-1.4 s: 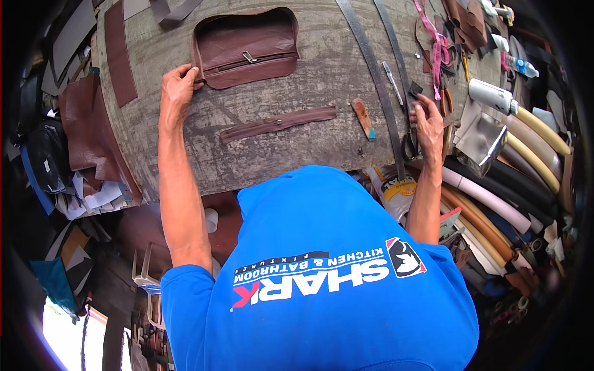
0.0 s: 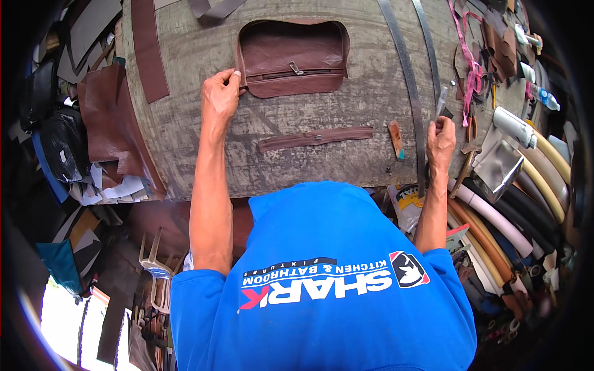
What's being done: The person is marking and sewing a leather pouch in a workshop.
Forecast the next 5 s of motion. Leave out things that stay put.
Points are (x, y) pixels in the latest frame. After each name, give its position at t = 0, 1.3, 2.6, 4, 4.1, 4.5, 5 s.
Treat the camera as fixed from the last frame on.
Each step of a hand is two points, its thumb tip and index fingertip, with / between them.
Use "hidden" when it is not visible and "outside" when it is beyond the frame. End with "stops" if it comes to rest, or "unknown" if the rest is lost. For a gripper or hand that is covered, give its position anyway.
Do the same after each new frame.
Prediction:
clear ballpoint pen: (441, 104) (288, 81) (287, 82) (356, 94) (354, 94) (348, 92) (351, 77)
long reddish-brown leather strip: (292, 21) (293, 23) hidden (346, 43) (272, 22) (296, 23) (297, 25)
right hand: (435, 122)/(438, 118) (266, 78)/(263, 78) (263, 80)/(262, 79) (346, 78)/(358, 67) (346, 79)/(357, 67) (348, 79)/(359, 69) (352, 83)/(361, 74)

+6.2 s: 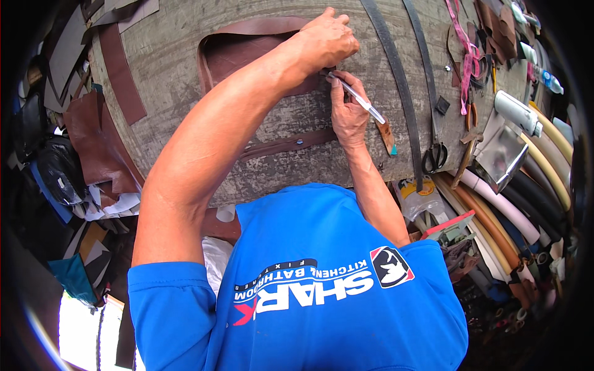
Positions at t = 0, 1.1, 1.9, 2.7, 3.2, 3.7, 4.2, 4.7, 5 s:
clear ballpoint pen: (357, 97) (432, 93) (421, 90) stops
long reddish-brown leather strip: (265, 25) (256, 27) (251, 29) (263, 111) (261, 104) (274, 102) (273, 97) (260, 105) (269, 105)
left hand: (343, 57)/(338, 51) (323, 39)/(336, 36) (191, 72)/(189, 71) (237, 105)/(216, 83) (253, 78)/(231, 53) (238, 99)/(206, 77) (222, 122)/(197, 107) (210, 103)/(190, 87) (159, 28)/(152, 9)
right hand: (336, 81)/(336, 73) (411, 92)/(409, 95) (344, 38)/(350, 35) (323, 87)/(327, 66) (311, 66)/(309, 43) (360, 97)/(368, 76) (352, 126)/(361, 110) (341, 117)/(347, 99) (344, 113)/(350, 91)

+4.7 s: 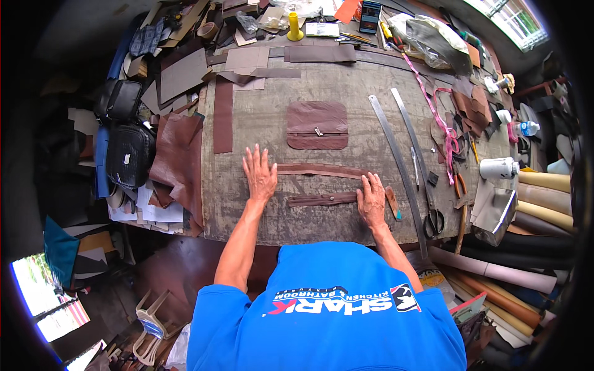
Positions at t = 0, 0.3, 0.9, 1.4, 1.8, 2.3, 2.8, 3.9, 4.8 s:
long reddish-brown leather strip: (311, 169) (316, 170) (316, 170) (316, 170) (316, 170) (316, 170) (316, 170) (341, 191) (328, 162)
dark brown lining strip: (252, 74) (252, 74) (291, 114) (321, 171) (323, 156) (327, 160) (331, 159) (328, 161) hidden
left hand: (275, 165)/(266, 149) (257, 101)/(257, 87) (299, 146)/(300, 142) (303, 174)/(300, 172) (294, 157)/(291, 149) (310, 147)/(304, 128) (288, 177)/(283, 161) (345, 206)/(340, 197) (294, 178)/(290, 159)
right hand: (361, 192)/(365, 178) (363, 188)/(368, 172) (339, 179)/(342, 152) (341, 186)/(341, 180) (352, 159)/(357, 161) (354, 162)/(361, 162) (377, 173)/(381, 161) (383, 193)/(383, 192) (379, 163)/(386, 164)

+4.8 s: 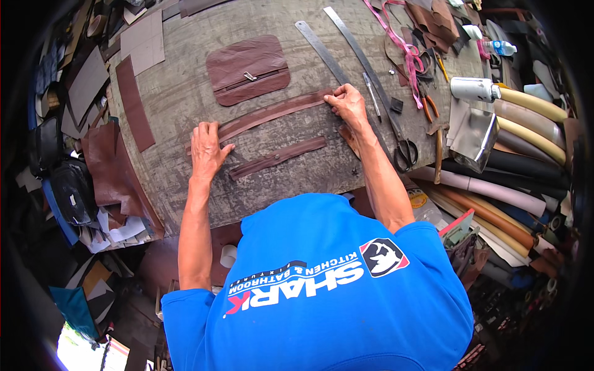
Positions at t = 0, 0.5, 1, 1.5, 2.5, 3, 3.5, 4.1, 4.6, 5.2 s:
long reddish-brown leather strip: (263, 115) (266, 117) (256, 111) (254, 109) (251, 114) (249, 112) stops
brown leather zipper strip: (278, 158) (278, 158) (278, 158) (278, 158) (278, 158) (278, 158) (278, 158) (277, 155) (275, 137) (270, 125)
left hand: (231, 144)/(219, 125) (214, 148)/(208, 147) (194, 139)/(188, 136) (196, 140)/(187, 136) (183, 141)/(183, 138) (179, 138)/(178, 135) (177, 136)/(176, 133) (250, 169)/(245, 160) (235, 151)/(236, 146) (255, 168)/(246, 154)
right hand: (327, 98)/(336, 96) (326, 97)/(337, 94) (359, 102)/(363, 102) (352, 145)/(359, 134) (335, 113)/(328, 96) (332, 115)/(326, 97) (333, 116)/(326, 97) (315, 149)/(311, 133) (317, 134)/(316, 129) (377, 158)/(380, 150)

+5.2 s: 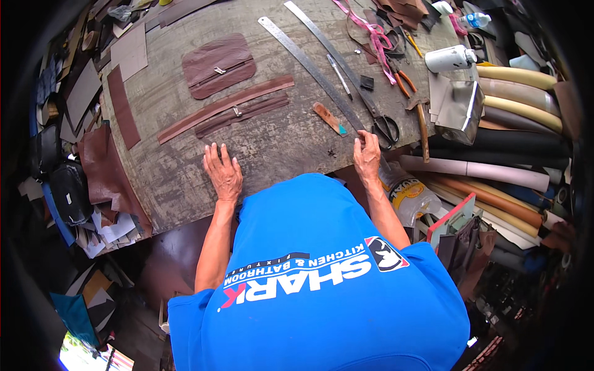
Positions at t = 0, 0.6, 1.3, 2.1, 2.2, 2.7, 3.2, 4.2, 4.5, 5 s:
flat knife with teal end: (329, 119) (306, 110) (283, 78) stops
small dark metal piece: (331, 152) hidden hidden (333, 149) (334, 148) (333, 148) (335, 147) (344, 155) (342, 156) (359, 156)
right hand: (356, 140)/(359, 132) (311, 116)/(313, 112) (319, 169)/(323, 150) (334, 150)/(336, 146) (336, 149)/(339, 145) (346, 159)/(349, 155) (339, 148)/(340, 149) (346, 156)/(349, 156) (341, 157)/(346, 154) (373, 160)/(376, 161)

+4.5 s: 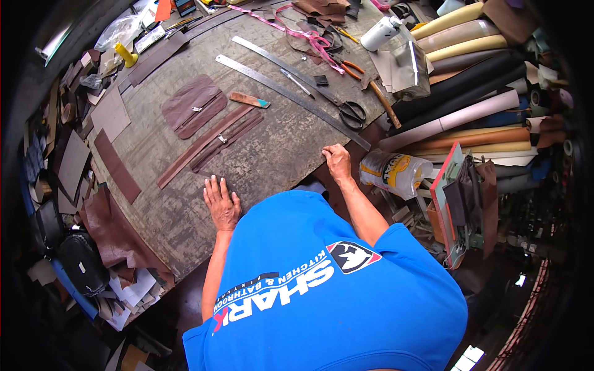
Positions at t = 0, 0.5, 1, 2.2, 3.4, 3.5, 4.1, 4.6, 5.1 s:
small dark metal piece: (324, 152) (338, 147) (352, 141) hidden hidden hidden hidden hidden hidden
right hand: (323, 152)/(326, 148) (352, 145)/(355, 145) (356, 136)/(358, 134) (359, 85)/(359, 83) (353, 91)/(353, 84) (353, 91)/(354, 84) (384, 86)/(385, 85) (375, 83)/(374, 78) (377, 77)/(378, 77)

